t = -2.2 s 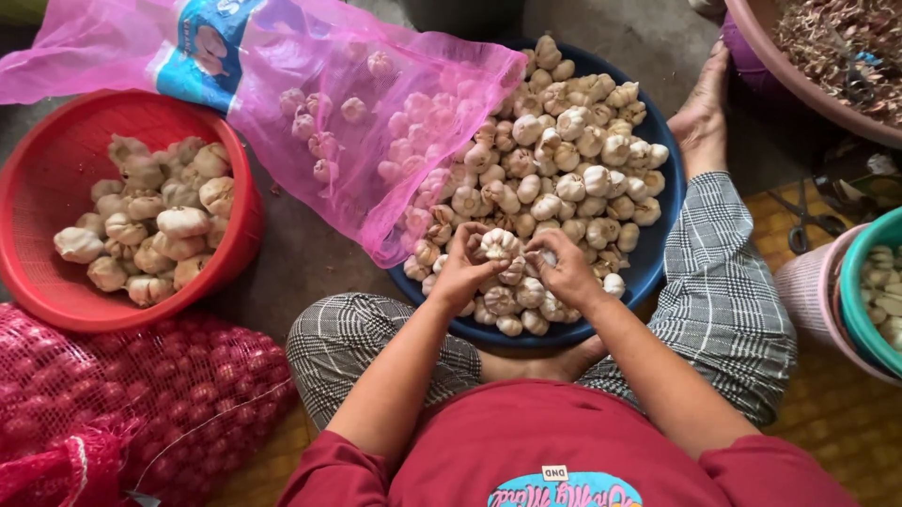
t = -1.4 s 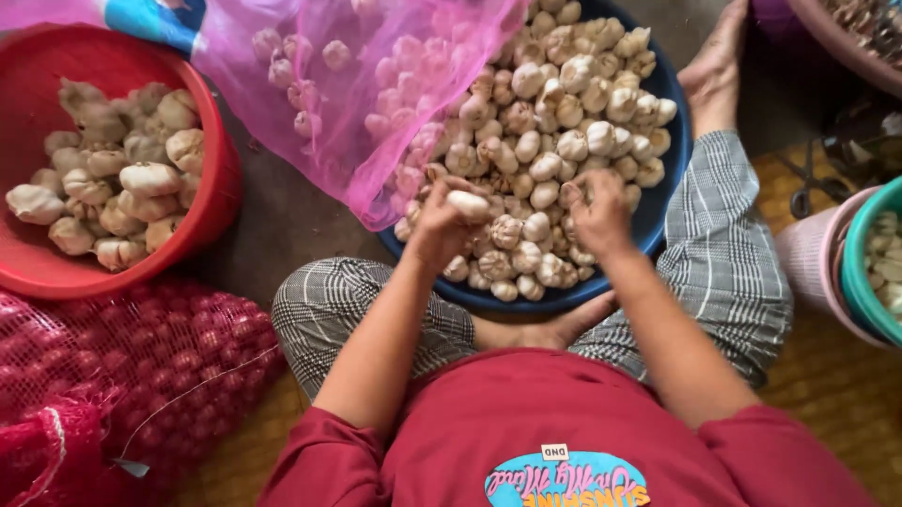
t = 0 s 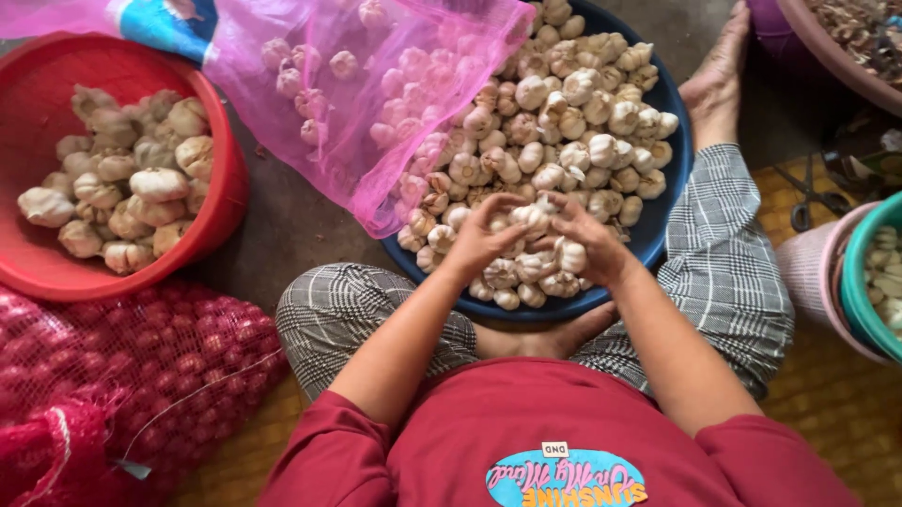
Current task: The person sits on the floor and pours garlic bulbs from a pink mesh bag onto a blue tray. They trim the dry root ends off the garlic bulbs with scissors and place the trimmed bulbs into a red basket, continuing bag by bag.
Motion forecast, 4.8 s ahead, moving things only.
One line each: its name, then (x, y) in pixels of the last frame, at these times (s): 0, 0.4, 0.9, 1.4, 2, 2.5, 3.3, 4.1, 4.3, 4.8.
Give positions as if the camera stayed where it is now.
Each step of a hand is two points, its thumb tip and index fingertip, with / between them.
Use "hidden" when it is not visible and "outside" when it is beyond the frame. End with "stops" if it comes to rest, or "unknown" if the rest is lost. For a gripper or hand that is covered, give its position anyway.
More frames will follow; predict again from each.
pink mesh bag: (327, 85) (327, 85) (330, 63) (309, 53) (255, 34) (262, 42) (262, 37) (275, 26) (309, 45) (349, 130)
handful of white garlic bulbs: (543, 232) (541, 225) (359, 103) (359, 106) (411, 112) (460, 101) (463, 123) (485, 146) (406, 86) hidden
left hand: (527, 228)/(524, 201) (514, 211)/(511, 181) (396, 182)/(385, 152) (347, 107)/(347, 91) (350, 78)/(329, 61) (392, 84)/(391, 60) (384, 60)/(386, 44) (377, 145)/(377, 106) (365, 131)/(362, 82) (496, 255)/(508, 245)
right hand: (557, 219)/(542, 197) (555, 196)/(522, 198) (419, 93)/(397, 101) (393, 127)/(385, 117) (402, 79)/(395, 77) (468, 68)/(449, 75) (477, 89)/(449, 90) (507, 109)/(465, 115) (435, 61)/(410, 61) (541, 277)/(530, 246)

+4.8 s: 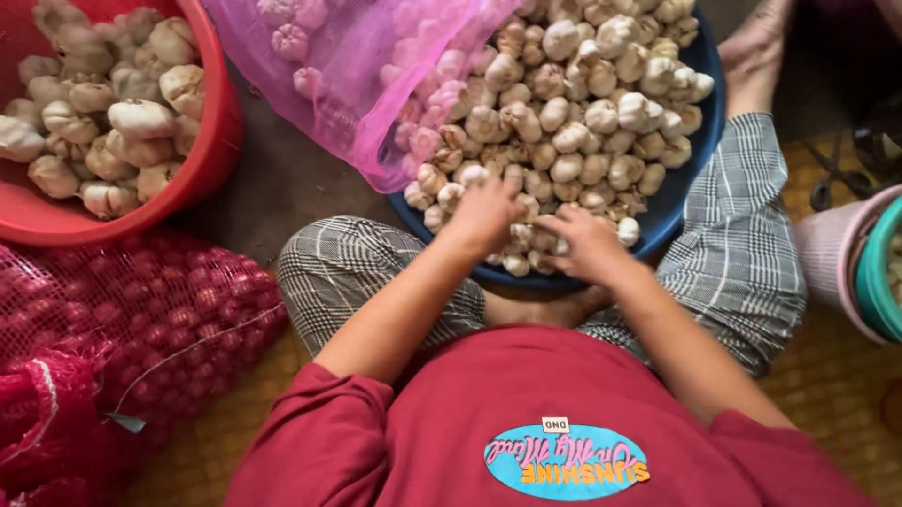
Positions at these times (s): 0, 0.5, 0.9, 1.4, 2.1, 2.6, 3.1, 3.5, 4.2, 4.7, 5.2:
pink mesh bag: (345, 70) (345, 70) (345, 70) (345, 70) (345, 70) (345, 70) (345, 70) outside (341, 9) stops
handful of white garlic bulbs: hidden (564, 239) (604, 195) (514, 191) (548, 190) (573, 158) (567, 176) (460, 74) hidden hidden hidden
left hand: (502, 218)/(515, 208) (513, 189)/(514, 180) (520, 174)/(547, 180) (476, 145)/(546, 160) (552, 175)/(536, 156) (588, 197)/(583, 145) (442, 107)/(444, 88) (385, 71)/(382, 19) (437, 98)/(433, 61) (500, 169)/(510, 159) (484, 125)/(483, 104)
right hand: (548, 243)/(540, 210) (581, 242)/(573, 211) (595, 193)/(588, 161) (569, 258)/(540, 239) (579, 169)/(547, 164) (609, 146)/(574, 130) (618, 157)/(576, 144) (510, 23)/(463, 26) (491, 202)/(490, 176) (520, 109)/(514, 89) (503, 129)/(504, 96)

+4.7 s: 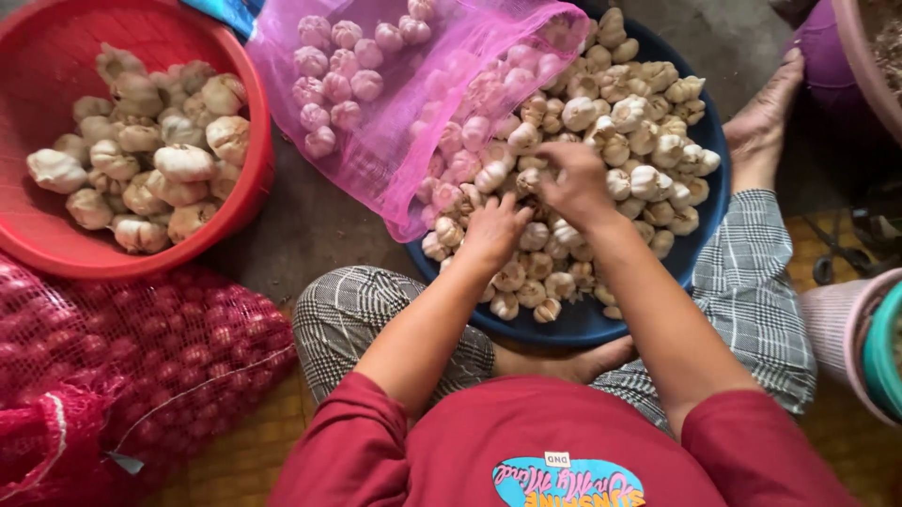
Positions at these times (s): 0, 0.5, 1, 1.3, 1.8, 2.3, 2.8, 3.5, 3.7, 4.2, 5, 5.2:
handful of large garlic bulbs: (531, 179) (526, 170) (468, 180) (464, 182) (454, 181) (459, 188) (470, 193) (493, 200) (493, 201) (493, 203) (495, 203) (501, 202)
left hand: (514, 224)/(525, 215) (502, 183)/(502, 164) (452, 153)/(467, 149) (455, 152)/(468, 155) (443, 146)/(458, 155) (450, 145)/(467, 157) (469, 152)/(475, 166) (484, 167)/(495, 167) (487, 171)/(500, 179) (494, 172)/(502, 182) (484, 181)/(501, 179) (488, 190)/(507, 180)
right hand: (538, 172)/(534, 154) (521, 189)/(523, 158) (529, 201)/(528, 165) (545, 205)/(555, 194) (513, 235)/(503, 201) (601, 185)/(608, 152) (537, 205)/(545, 181) (541, 179)/(557, 159) (503, 216)/(508, 187) (579, 161)/(605, 123) (629, 186)/(648, 174) (553, 192)/(571, 174)

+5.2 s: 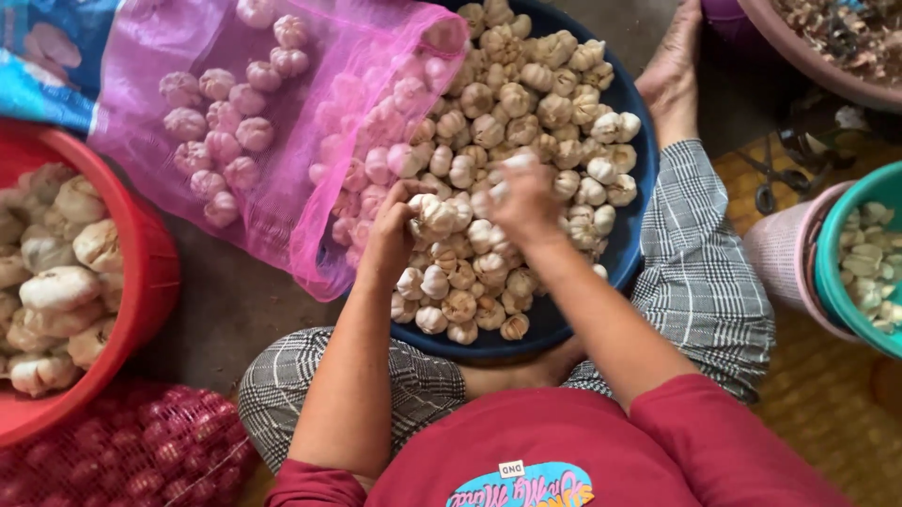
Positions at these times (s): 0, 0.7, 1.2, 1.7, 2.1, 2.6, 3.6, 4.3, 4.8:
handful of large garlic bulbs: (430, 215) (418, 217) (421, 218) (421, 210) (423, 212) (439, 244) (63, 188) hidden hidden
handful of white garlic bulbs: hidden hidden hidden hidden hidden (511, 242) (541, 247) (542, 230) (542, 236)
left hand: (413, 208)/(430, 191) (409, 207)/(417, 191) (410, 211)/(419, 193) (406, 192)/(415, 187) (404, 188)/(420, 187) (450, 213)/(454, 213) (127, 171)/(17, 157) (473, 238)/(486, 215) (512, 244)/(490, 207)
right hand: (484, 187)/(498, 163) (546, 139)/(567, 118) (532, 138)/(547, 118) (550, 146)/(549, 133) (514, 254)/(498, 218) (503, 281)/(507, 239) (533, 212)/(516, 218) (546, 224)/(536, 198) (575, 209)/(535, 204)

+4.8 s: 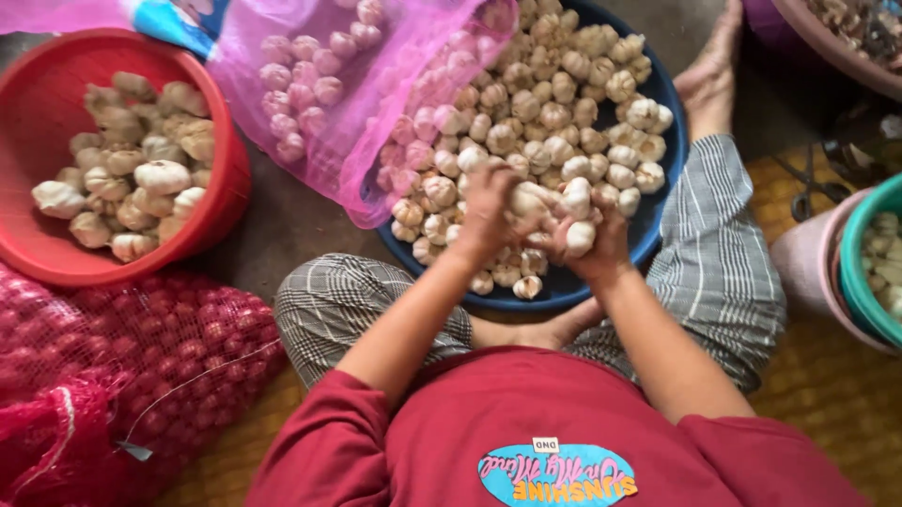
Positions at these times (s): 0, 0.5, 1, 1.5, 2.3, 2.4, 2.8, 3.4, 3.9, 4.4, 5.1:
pink mesh bag: (338, 85) (338, 85) (330, 58) (317, 65) stops
handful of white garlic bulbs: (567, 214) (523, 220) hidden hidden hidden hidden hidden hidden hidden hidden hidden
left hand: (537, 218)/(521, 180) (421, 165)/(412, 148) (386, 146)/(378, 106) (462, 191)/(459, 160) (507, 212)/(497, 192) (507, 219)/(502, 198) (520, 196)/(514, 166) (510, 184)/(513, 185) (509, 190)/(517, 189) (508, 185)/(525, 191) (506, 187)/(517, 191)
right hand: (602, 191)/(564, 186) (546, 177)/(507, 177) (466, 106)/(465, 87) (473, 197)/(463, 155) (544, 198)/(542, 184) (538, 219)/(533, 200) (541, 182)/(532, 184) (513, 206)/(521, 182) (520, 213)/(528, 191) (528, 213)/(529, 208) (521, 206)/(520, 194)

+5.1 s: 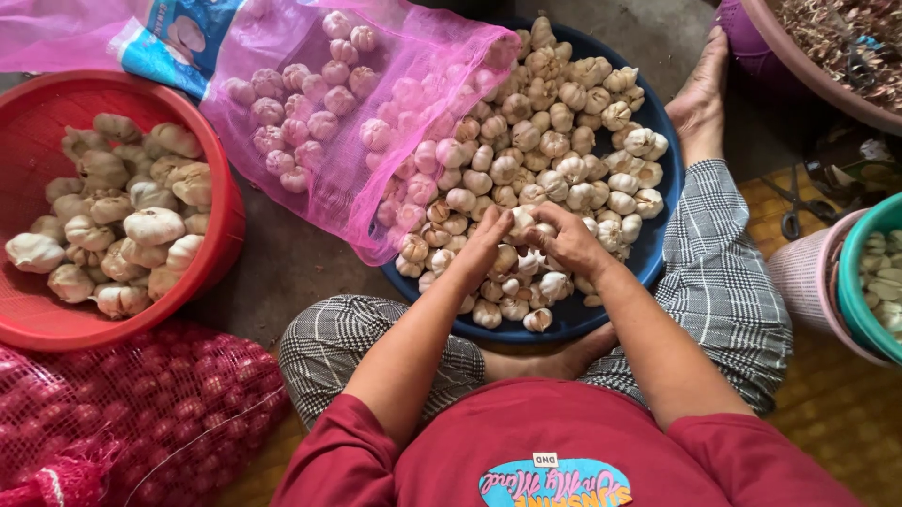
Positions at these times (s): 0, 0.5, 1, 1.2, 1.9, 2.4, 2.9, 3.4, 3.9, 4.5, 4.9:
pink mesh bag: (321, 103) (321, 103) (321, 103) (321, 103) (321, 103) (324, 104) (342, 149) stops
large garlic bulb: (521, 223) (503, 255) (495, 215) (482, 209) (67, 193) stops
pair of white garlic bulbs: hidden (547, 219) (552, 234) (551, 227) (509, 240) (424, 143) hidden hidden hidden hidden hidden
handful of white garlic bulbs: hidden hidden hidden hidden hidden hidden hidden (558, 283) (569, 262) (559, 265) (552, 255)
left hand: (506, 215)/(516, 218) (487, 201)/(521, 206) (478, 193)/(516, 206) (463, 191)/(500, 205) (503, 185)/(499, 174) (381, 180)/(368, 138) (461, 223)/(462, 205) (488, 272)/(487, 242) (525, 275)/(524, 258) (553, 269)/(548, 235) (496, 216)/(524, 199)
right hand: (524, 235)/(520, 222) (552, 208)/(535, 209) (571, 194)/(528, 196) (563, 199)/(528, 189) (531, 192)/(494, 188) (464, 103)/(421, 120) (493, 244)/(479, 227) (551, 292)/(553, 237) (557, 268)/(557, 226) (580, 240)/(544, 244) (597, 233)/(560, 221)

